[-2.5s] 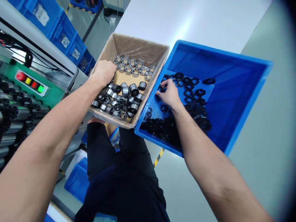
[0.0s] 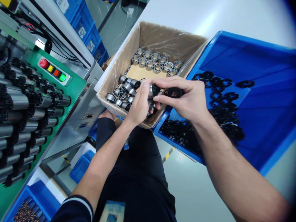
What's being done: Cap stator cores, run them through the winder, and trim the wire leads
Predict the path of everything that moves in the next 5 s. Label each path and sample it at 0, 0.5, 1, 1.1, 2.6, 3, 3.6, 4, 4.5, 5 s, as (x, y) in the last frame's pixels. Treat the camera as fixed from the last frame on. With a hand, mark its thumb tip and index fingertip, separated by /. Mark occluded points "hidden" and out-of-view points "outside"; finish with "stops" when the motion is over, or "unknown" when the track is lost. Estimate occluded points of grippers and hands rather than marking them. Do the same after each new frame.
steel stator core: (150, 91) (152, 96) (144, 94) (145, 94) (149, 91) (126, 86) hidden hidden hidden hidden
steel stator core: (150, 106) hidden hidden hidden hidden hidden hidden hidden (148, 89) (151, 94)
handful of black plastic caps: (173, 93) (183, 91) (176, 89) (176, 88) (196, 80) hidden hidden hidden hidden hidden
handful of black plastic caps: hidden hidden hidden hidden hidden hidden hidden (174, 111) (188, 106) (179, 82)
left hand: (147, 76)/(161, 81) (179, 100)/(169, 80) (168, 91)/(157, 90) (170, 95)/(157, 91) (164, 87)/(155, 84) (136, 87)/(126, 70) (136, 85)/(130, 77) (138, 75)/(131, 70) (147, 69)/(157, 85) (180, 96)/(164, 90)
right hand: (151, 100)/(155, 84) (162, 84)/(167, 97) (164, 92)/(165, 85) (166, 86)/(165, 83) (179, 75)/(178, 76) (185, 89)/(187, 89) unknown

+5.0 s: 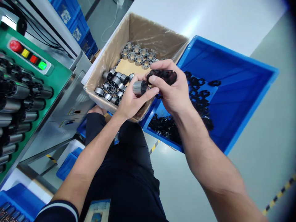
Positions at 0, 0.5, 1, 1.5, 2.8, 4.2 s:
steel stator core: (138, 88) (138, 89) (143, 87) (144, 87) (144, 94) (145, 85)
handful of black plastic caps: (163, 76) (164, 83) (167, 84) (163, 85) (163, 86) (157, 89)
left hand: (163, 89)/(150, 85) (161, 88)/(148, 88) (145, 76)/(148, 87) (146, 75)/(153, 78) (167, 96)/(158, 90) (147, 77)/(153, 74)
right hand: (148, 78)/(151, 70) (151, 84)/(150, 78) (152, 80)/(152, 79) (148, 81)/(148, 82) (170, 73)/(150, 79) (149, 81)/(150, 82)

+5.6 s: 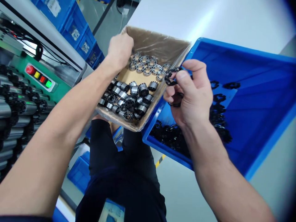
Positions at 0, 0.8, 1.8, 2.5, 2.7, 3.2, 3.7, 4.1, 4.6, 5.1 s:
steel stator core: hidden (136, 94) (136, 99) (143, 106) (140, 107) (126, 93) (134, 97) (134, 98) (134, 98) (137, 98)
handful of black plastic caps: (175, 89) hidden hidden (162, 109) (154, 109) (145, 95) (141, 96) (140, 100) (140, 100) hidden
left hand: (134, 48)/(130, 51) (128, 80)/(148, 91) (130, 86)/(151, 94) (160, 111)/(155, 107) (160, 115)/(149, 110) (130, 87)/(138, 84) (126, 85)/(142, 90) (126, 88)/(146, 88) (136, 87)/(147, 90) (150, 96)/(146, 91)
right hand: (173, 74)/(175, 66) (142, 96)/(147, 90) (143, 96)/(139, 95) (177, 79)/(176, 75) (159, 92)/(157, 86) (147, 100)/(148, 100) (137, 108)/(143, 90) (137, 109)/(138, 95) (137, 108)/(141, 93) (137, 109)/(142, 93)

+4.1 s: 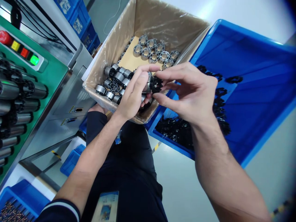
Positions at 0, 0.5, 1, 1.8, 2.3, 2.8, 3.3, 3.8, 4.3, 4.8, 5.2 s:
steel stator core: (148, 82) (146, 83) (149, 84) (112, 77) hidden hidden hidden hidden hidden hidden hidden
steel stator core: (142, 98) (143, 98) hidden hidden (140, 78) (146, 85) (148, 87) (143, 84) (147, 87) stops
handful of black plastic caps: hidden hidden hidden hidden hidden (184, 110) (177, 84) (177, 90) stops
left hand: (144, 66)/(160, 72) (154, 67)/(161, 74) (169, 79)/(158, 75) (126, 77)/(116, 63) (151, 75)/(146, 65) (152, 55)/(157, 82) (176, 80)/(158, 88) (168, 73)/(153, 88) (155, 60)/(156, 81) (156, 65)/(164, 72) (157, 65)/(166, 71)
right hand: (152, 96)/(155, 78) (152, 95)/(157, 76) (150, 96)/(156, 76) (185, 141)/(169, 128) (164, 116)/(161, 110) (180, 109)/(181, 101) (159, 80)/(157, 67) (151, 101)/(159, 76) (151, 98)/(160, 79) (150, 99)/(156, 80) (151, 98)/(153, 83)

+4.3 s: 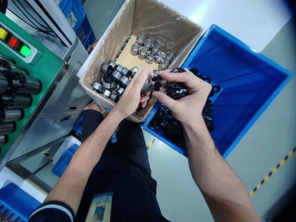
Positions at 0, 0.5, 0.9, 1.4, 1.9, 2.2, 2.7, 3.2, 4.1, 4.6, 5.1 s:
steel stator core: (147, 85) (149, 85) (149, 86) (149, 87) (143, 86) (140, 85) (148, 81) (155, 85) (149, 84) hidden hidden
handful of black plastic caps: (176, 89) (174, 88) (175, 89) (176, 91) (176, 89) (182, 86) (184, 86) (183, 86) (176, 87) (203, 74) (206, 61)
left hand: (156, 58)/(155, 79) (157, 63)/(162, 71) (158, 63)/(164, 70) (147, 68)/(163, 71) unknown
right hand: (150, 96)/(159, 78) (149, 97)/(155, 79) (150, 96)/(152, 81) (149, 98)/(156, 81) (154, 94)/(160, 77) (179, 80)/(181, 57) (163, 81)/(172, 74) (162, 81)/(166, 80) (158, 83)/(162, 78) (209, 59)/(195, 56) (197, 67)/(205, 42)

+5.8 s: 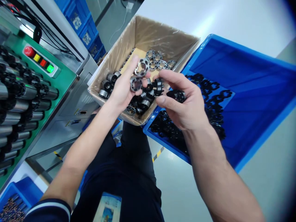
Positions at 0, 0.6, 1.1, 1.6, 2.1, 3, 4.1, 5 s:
steel stator core: (142, 67) (141, 88) (143, 90) (145, 91) (134, 89) (146, 89) stops
steel stator core: (136, 84) (139, 100) (140, 103) (141, 106) (142, 104) (144, 101) hidden hidden
handful of black plastic caps: (176, 96) (167, 98) (168, 96) (169, 97) (170, 94) (154, 90) (151, 90) (152, 92)
left hand: (133, 50)/(145, 67) (132, 74)/(153, 81) (143, 75)/(156, 86) (147, 80)/(158, 81) (147, 71)/(150, 89) (147, 76)/(153, 83) (144, 78)/(152, 83) (149, 80)/(155, 86)
right hand: (154, 100)/(156, 75) (142, 99)/(149, 82) (143, 101)/(149, 84) (143, 104)/(148, 85) (159, 92)/(167, 86) (145, 101)/(152, 86) stops

